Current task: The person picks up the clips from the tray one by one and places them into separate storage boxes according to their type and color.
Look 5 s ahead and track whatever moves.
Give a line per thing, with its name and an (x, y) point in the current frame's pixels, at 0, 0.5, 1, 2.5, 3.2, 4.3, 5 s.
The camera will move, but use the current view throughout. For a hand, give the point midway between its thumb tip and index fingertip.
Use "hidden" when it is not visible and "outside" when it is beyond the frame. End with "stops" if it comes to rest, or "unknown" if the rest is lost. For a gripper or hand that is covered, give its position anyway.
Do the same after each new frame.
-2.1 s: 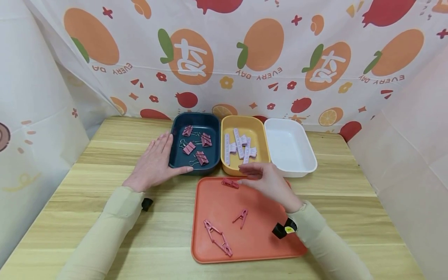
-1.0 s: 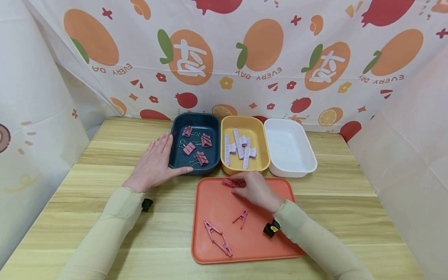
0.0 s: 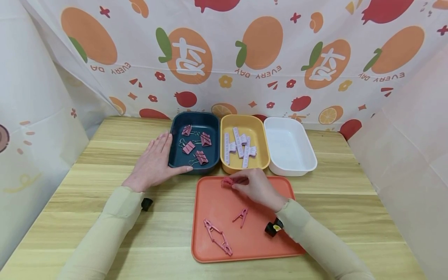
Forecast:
pink clothespin: (227, 182) (231, 178) (236, 173) (265, 149) (278, 139) (284, 130) (282, 132)
right hand: (218, 183) (220, 180) (227, 176) (256, 150) (269, 140) (274, 129) (273, 131)

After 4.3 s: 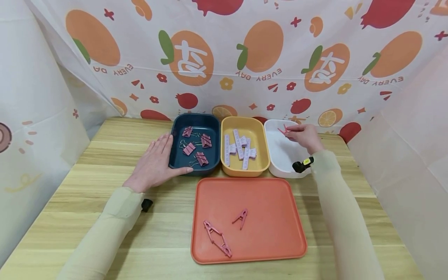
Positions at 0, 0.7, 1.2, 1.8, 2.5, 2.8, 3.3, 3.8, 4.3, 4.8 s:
pink clothespin: (284, 131) (282, 133) (276, 140) stops
right hand: (274, 131) (273, 133) (275, 134) (271, 129) (265, 130) (262, 133) (253, 147) (244, 166) (238, 183) (233, 197)

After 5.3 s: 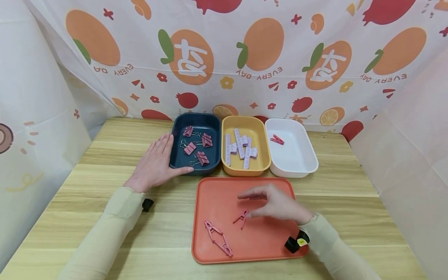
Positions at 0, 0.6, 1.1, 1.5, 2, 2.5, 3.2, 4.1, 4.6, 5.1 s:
pink clothespin: (242, 219) (242, 219) (244, 221) (244, 221) (245, 219) (246, 213) (249, 205) (257, 193) (267, 181) (275, 171)
right hand: (230, 207) (228, 217) (228, 223) (228, 226) (229, 222) (231, 218) (235, 209) (243, 196) (253, 183) (261, 172)

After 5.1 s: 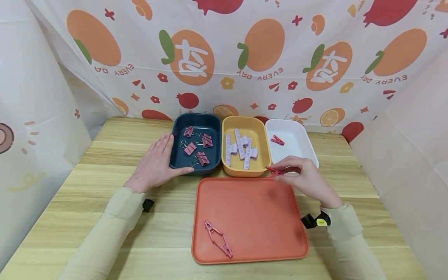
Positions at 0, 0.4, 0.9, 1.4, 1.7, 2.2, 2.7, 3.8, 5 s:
pink clothespin: (275, 172) (281, 166) (289, 156) (293, 145) (294, 141) (292, 139) (281, 150) stops
right hand: (262, 173) (267, 167) (276, 159) (282, 146) (284, 141) (281, 140) (278, 139) (279, 135) (265, 144)

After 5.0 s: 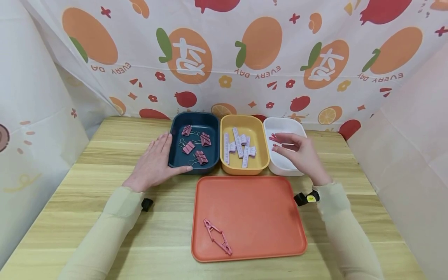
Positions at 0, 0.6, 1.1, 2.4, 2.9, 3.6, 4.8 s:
right hand: (263, 142) (253, 148) (244, 157) (219, 183) (208, 201) (196, 222) (196, 225)

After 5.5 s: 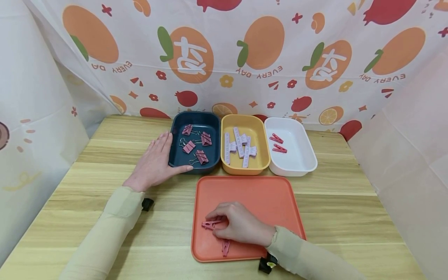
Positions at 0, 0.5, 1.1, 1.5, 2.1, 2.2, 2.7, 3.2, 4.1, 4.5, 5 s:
pink clothespin: (211, 225) (212, 219) (216, 211) (221, 204) (228, 193) (230, 191) (240, 180) (250, 171) (268, 158) (276, 154) (288, 151)
right hand: (196, 227) (199, 221) (203, 214) (207, 208) (215, 195) (216, 194) (228, 182) (238, 173) (257, 160) (265, 154) (275, 149)

